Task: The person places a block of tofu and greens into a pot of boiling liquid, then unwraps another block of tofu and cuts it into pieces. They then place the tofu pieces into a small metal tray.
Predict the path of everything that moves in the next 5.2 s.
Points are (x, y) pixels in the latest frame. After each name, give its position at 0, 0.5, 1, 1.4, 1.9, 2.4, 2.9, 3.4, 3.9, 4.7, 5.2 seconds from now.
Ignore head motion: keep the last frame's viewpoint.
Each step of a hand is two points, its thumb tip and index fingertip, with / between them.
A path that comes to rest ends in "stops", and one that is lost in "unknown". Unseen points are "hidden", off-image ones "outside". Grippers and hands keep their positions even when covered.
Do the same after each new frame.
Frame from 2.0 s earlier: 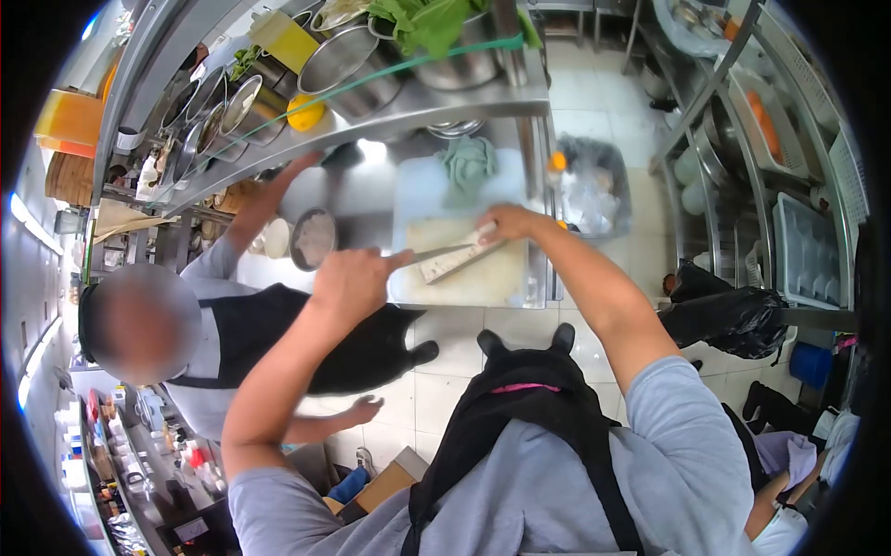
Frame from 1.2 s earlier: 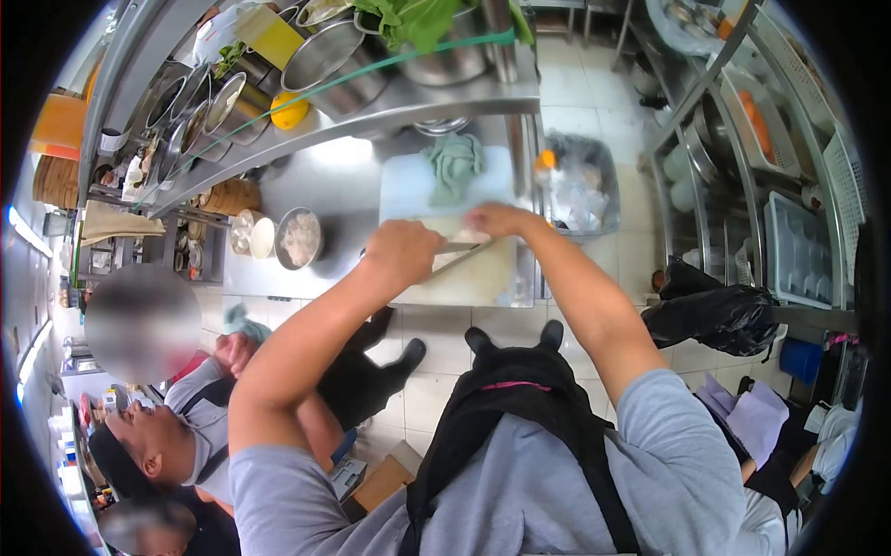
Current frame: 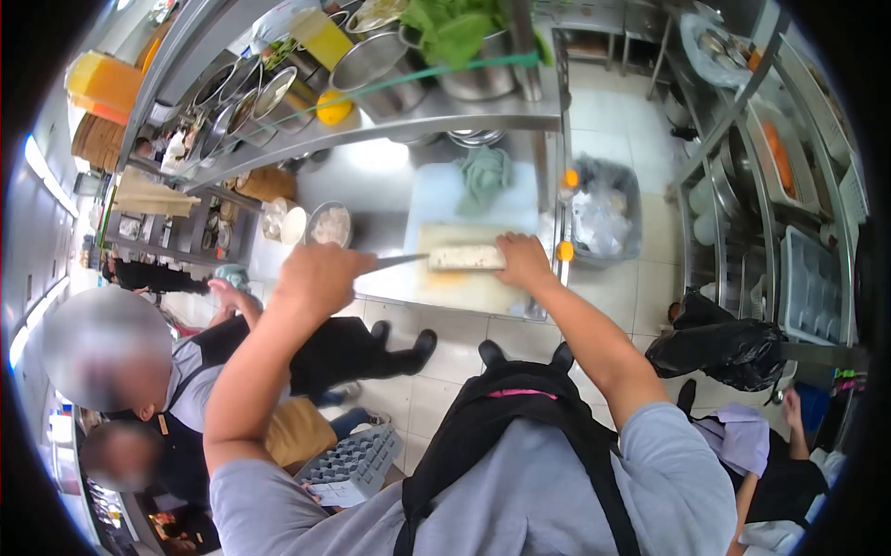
black-handled kitchen knife: (390, 261) (372, 298) (380, 285) (423, 262) (441, 256) (442, 250) (435, 250) (402, 259) (423, 260) (445, 265) (390, 269)
white tofu block: (465, 257) (453, 260) (450, 269) (457, 266) (457, 265) (455, 267) (453, 263) (451, 266) (449, 273) (461, 260) (456, 267)
left hand: (346, 277)/(370, 265) (351, 324)/(358, 304) (356, 314)/(366, 292) (385, 291)/(407, 266) (418, 291)/(425, 269) (419, 253)/(426, 249) (410, 252)/(414, 254) (361, 269)/(384, 258) (387, 267)/(410, 256) (424, 263)/(427, 263) (355, 268)/(373, 260)
right hand: (498, 274)/(502, 249) (482, 259)/(460, 225) (473, 282)/(461, 255) (480, 274)/(465, 255) (481, 274)/(468, 258) (480, 276)/(468, 258) (479, 277)/(473, 244) (471, 267)/(471, 246) (471, 262)/(471, 246) (487, 267)/(474, 244) (492, 271)/(478, 248)

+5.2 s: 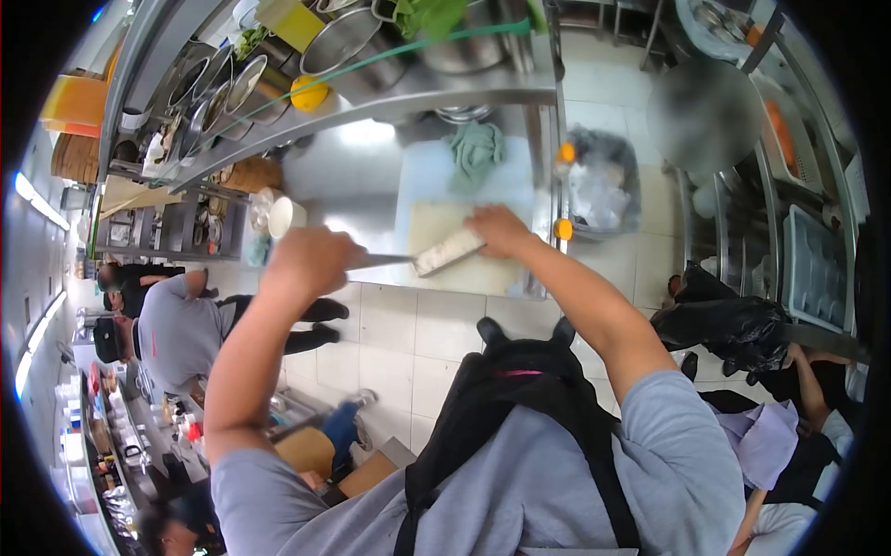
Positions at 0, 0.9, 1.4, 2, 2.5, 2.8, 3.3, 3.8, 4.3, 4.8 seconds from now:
black-handled kitchen knife: (379, 260) (407, 196) stops
rectangular metal mold tray: (454, 256) (420, 243) (425, 223) (470, 247) (469, 237) (474, 239) (480, 234) (471, 243) (466, 240) (472, 235)
left hand: (341, 261)/(360, 251) (396, 245)/(416, 227) (419, 283)/(408, 259) (422, 283)/(410, 258) unknown
right hand: (488, 252)/(471, 229) (402, 258)/(402, 213) (405, 237)/(419, 196) (455, 262)/(462, 237) (457, 261)/(462, 234) (464, 265)/(468, 237) (458, 258)/(466, 229) (459, 270)/(465, 245) (456, 266)/(461, 240) (452, 265)/(459, 240)

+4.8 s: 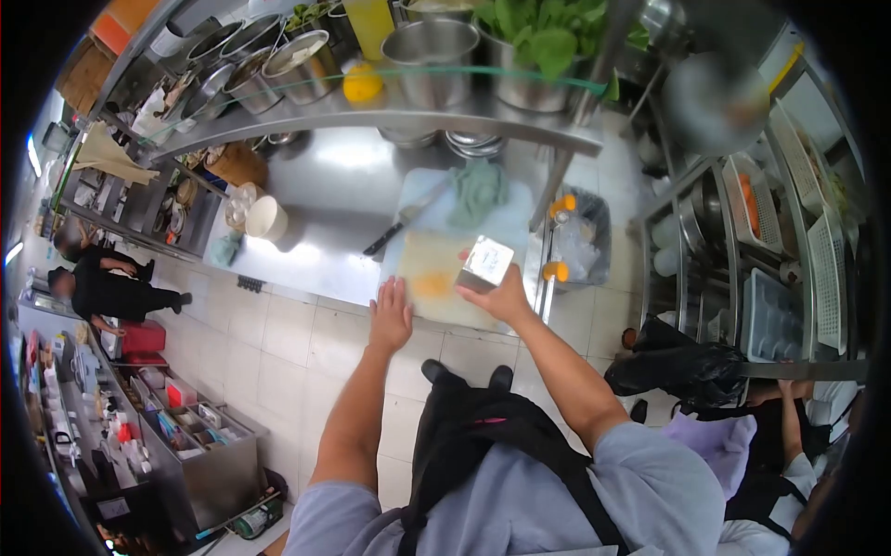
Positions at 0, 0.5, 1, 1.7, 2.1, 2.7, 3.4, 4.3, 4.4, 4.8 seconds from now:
rectangular metal mold tray: (484, 264) (486, 260) (477, 276) (473, 306) (477, 256) (477, 260) (475, 270) (473, 264) (476, 258) (468, 259)
left hand: (411, 306)/(401, 280) (410, 306)/(401, 279) (410, 306)/(401, 280) (471, 337)/(482, 297) (472, 270)/(465, 231) (423, 282)/(413, 257) (423, 288)/(414, 262) (422, 284)/(412, 258) (422, 286)/(413, 260) (416, 278)/(412, 254)
right hand: (461, 291)/(470, 268) (459, 288)/(467, 257) (465, 301)/(474, 280) (478, 287)/(463, 306) (462, 281)/(472, 240) (466, 276)/(476, 247) (464, 290)/(477, 267) stops

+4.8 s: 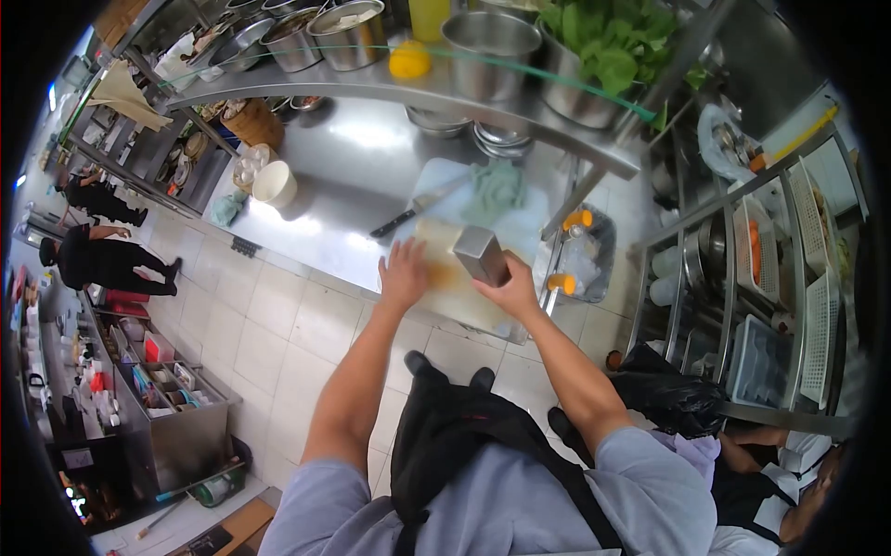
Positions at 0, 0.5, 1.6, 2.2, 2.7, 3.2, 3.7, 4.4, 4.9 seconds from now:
black-handled kitchen knife: (419, 207) (419, 207) (419, 207) (419, 207) (419, 207) (424, 201) (369, 258) (427, 293) (432, 295)
rectangular metal mold tray: (482, 257) (478, 266) (473, 273) (475, 272) (516, 282) (519, 237) (472, 203) stops
white tofu block: hidden (446, 253) (435, 255) (432, 267) (444, 270) stops
left hand: (423, 267)/(422, 242) (434, 229)/(447, 234) (442, 260)/(447, 240) (432, 265)/(426, 249) (423, 265)/(409, 241) (402, 223)/(407, 212) (374, 285)/(369, 287) (425, 330)/(417, 331) (430, 333)/(422, 332)
right hand: (477, 282)/(494, 264) (475, 288)/(488, 267) (447, 267)/(442, 246) (458, 273)/(457, 255) (539, 302)/(541, 287) (553, 267)/(574, 263) (498, 236)/(509, 229) (474, 292)/(473, 265) (474, 291)/(473, 264)

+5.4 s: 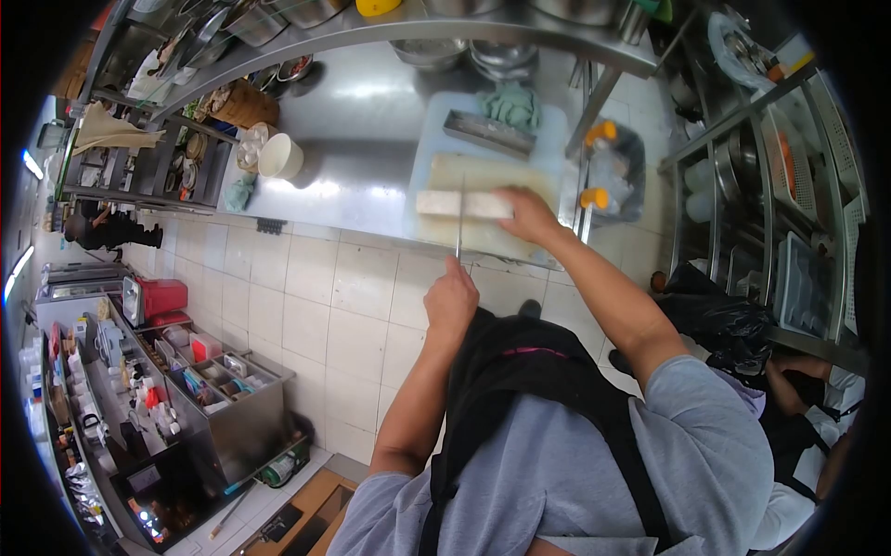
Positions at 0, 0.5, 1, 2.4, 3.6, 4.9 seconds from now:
black-handled kitchen knife: (459, 231) (462, 236) (470, 244) (465, 243) (497, 244) (483, 239)
white tofu block: (464, 204) (464, 205) (476, 207) (485, 209) (485, 208) (478, 206)
left hand: (464, 270)/(457, 270) (466, 271)/(458, 265) (472, 270)/(464, 267) (467, 276)/(457, 275) (493, 278)/(486, 272) (481, 277)/(472, 275)
right hand: (504, 221)/(497, 194) (503, 222)/(497, 194) (520, 226)/(512, 198) (516, 231)/(516, 193) (515, 223)/(514, 200) (499, 209)/(500, 195)

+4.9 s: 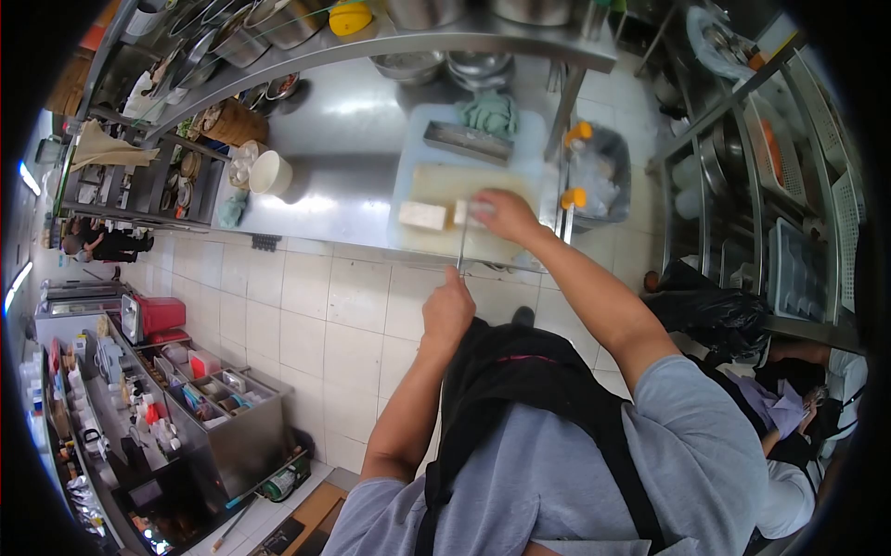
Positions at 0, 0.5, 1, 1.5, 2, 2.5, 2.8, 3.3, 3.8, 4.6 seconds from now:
black-handled kitchen knife: (462, 243) (463, 248) (461, 246) (482, 250) (490, 249) (481, 252) (485, 247) (407, 245) (409, 244) (416, 250)
white tofu block: (458, 213) (458, 212) (454, 213) (463, 214) (465, 213) (462, 211) (461, 212) (423, 215) (414, 213) (416, 213)
left hand: (464, 281)/(455, 281) (461, 280)/(454, 277) (461, 279)/(451, 276) (483, 283)/(474, 281) (489, 287)/(481, 284) (481, 280)/(475, 282) (481, 282)/(471, 279) (413, 278)/(404, 280) (409, 279)/(400, 280) (415, 277)/(408, 278)
right hand: (478, 214)/(479, 201) (478, 216)/(478, 203) (480, 220)/(462, 206) (506, 216)/(506, 202) (505, 220)/(505, 209) (511, 221)/(489, 204) (509, 220)/(486, 206) (447, 220)/(444, 195) (429, 221)/(429, 205) (431, 223)/(430, 208)

